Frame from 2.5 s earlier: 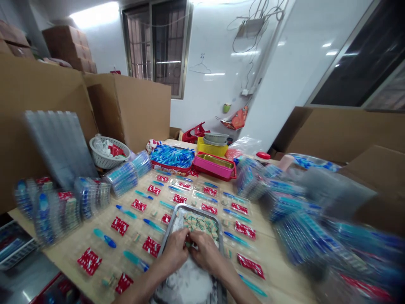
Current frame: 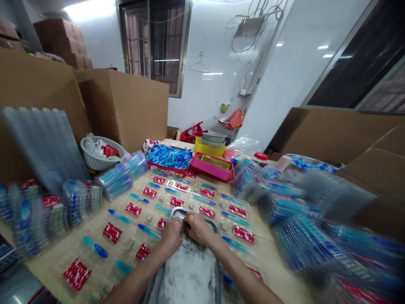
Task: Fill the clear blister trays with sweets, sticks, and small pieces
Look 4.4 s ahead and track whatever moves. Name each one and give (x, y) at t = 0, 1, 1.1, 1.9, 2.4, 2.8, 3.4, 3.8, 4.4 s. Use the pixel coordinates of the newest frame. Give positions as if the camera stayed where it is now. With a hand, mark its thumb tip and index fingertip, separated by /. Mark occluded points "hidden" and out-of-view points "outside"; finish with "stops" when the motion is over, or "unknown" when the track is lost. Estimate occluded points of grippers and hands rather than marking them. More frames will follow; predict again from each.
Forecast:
small stack of beige-green pieces: (184, 224) (186, 241) (187, 244) (188, 248) (188, 249) (189, 247) (186, 245) stops
left hand: (178, 233)/(184, 231) (187, 246)/(185, 241) (188, 250)/(185, 246) (183, 255)/(188, 251) (183, 253)/(187, 252) (183, 251)/(186, 250) (183, 250)/(186, 248) (183, 248)/(187, 246) (184, 252)/(191, 237)
right hand: (189, 227)/(185, 228) (189, 245)/(191, 248) (189, 248)/(192, 250) (195, 258)/(191, 252) (198, 258)/(192, 253) (198, 254)/(191, 249) (196, 254)/(187, 249) (195, 252)/(187, 248) (193, 254)/(185, 256)

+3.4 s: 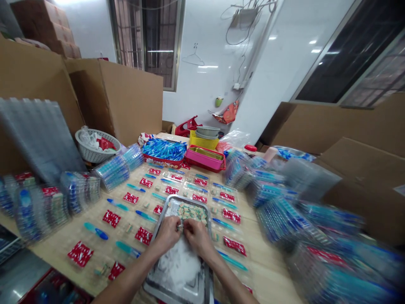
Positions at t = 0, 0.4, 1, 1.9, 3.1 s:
left hand: (178, 230)/(181, 228) (178, 228)/(181, 227) (179, 231)/(185, 219) (177, 234)/(183, 230) (176, 235)/(183, 229)

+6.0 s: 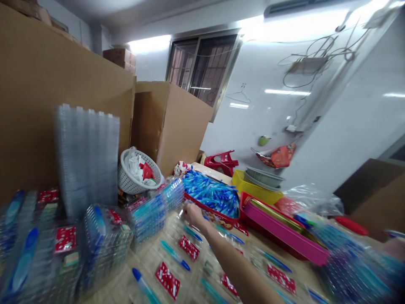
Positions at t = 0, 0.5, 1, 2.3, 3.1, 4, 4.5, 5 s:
right hand: (187, 216)/(184, 216) (189, 217)/(186, 219) (234, 262)/(229, 262) outside outside outside outside outside

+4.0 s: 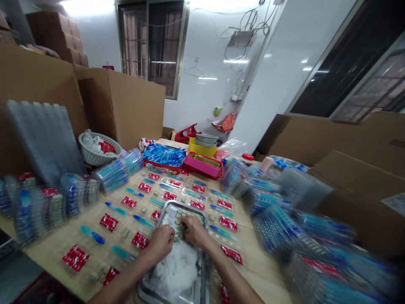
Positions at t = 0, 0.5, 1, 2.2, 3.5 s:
small stack of beige-green pieces: (179, 229) (179, 231) (175, 233) (171, 242) (170, 243)
left hand: (170, 238)/(174, 237) (170, 239)/(175, 238) (170, 240)/(174, 235) (168, 244)/(170, 244) (167, 246)/(169, 246)
right hand: (188, 233)/(181, 228) (188, 229)/(182, 229) (180, 238)/(177, 237) (178, 248)/(172, 244) (179, 248)/(171, 248)

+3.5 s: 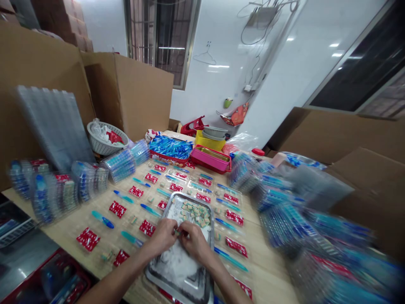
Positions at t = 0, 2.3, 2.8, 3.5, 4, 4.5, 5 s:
small stack of beige-green pieces: (177, 232) (142, 174) (143, 172) hidden hidden hidden hidden
right hand: (185, 238)/(178, 237) (144, 173)/(142, 173) (144, 173)/(143, 174) (193, 205)/(192, 206) (199, 236)/(194, 226) unknown

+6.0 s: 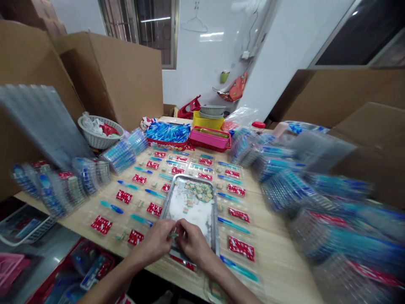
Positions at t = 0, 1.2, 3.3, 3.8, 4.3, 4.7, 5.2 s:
small stack of beige-green pieces: (174, 234) (172, 236) (127, 179) (128, 178) hidden hidden hidden
right hand: (183, 240)/(178, 235) (181, 242)/(172, 229) (129, 176)/(129, 176) (128, 177)/(129, 181) (157, 184)/(155, 185) (196, 201)/(192, 200) (194, 205)/(190, 201)

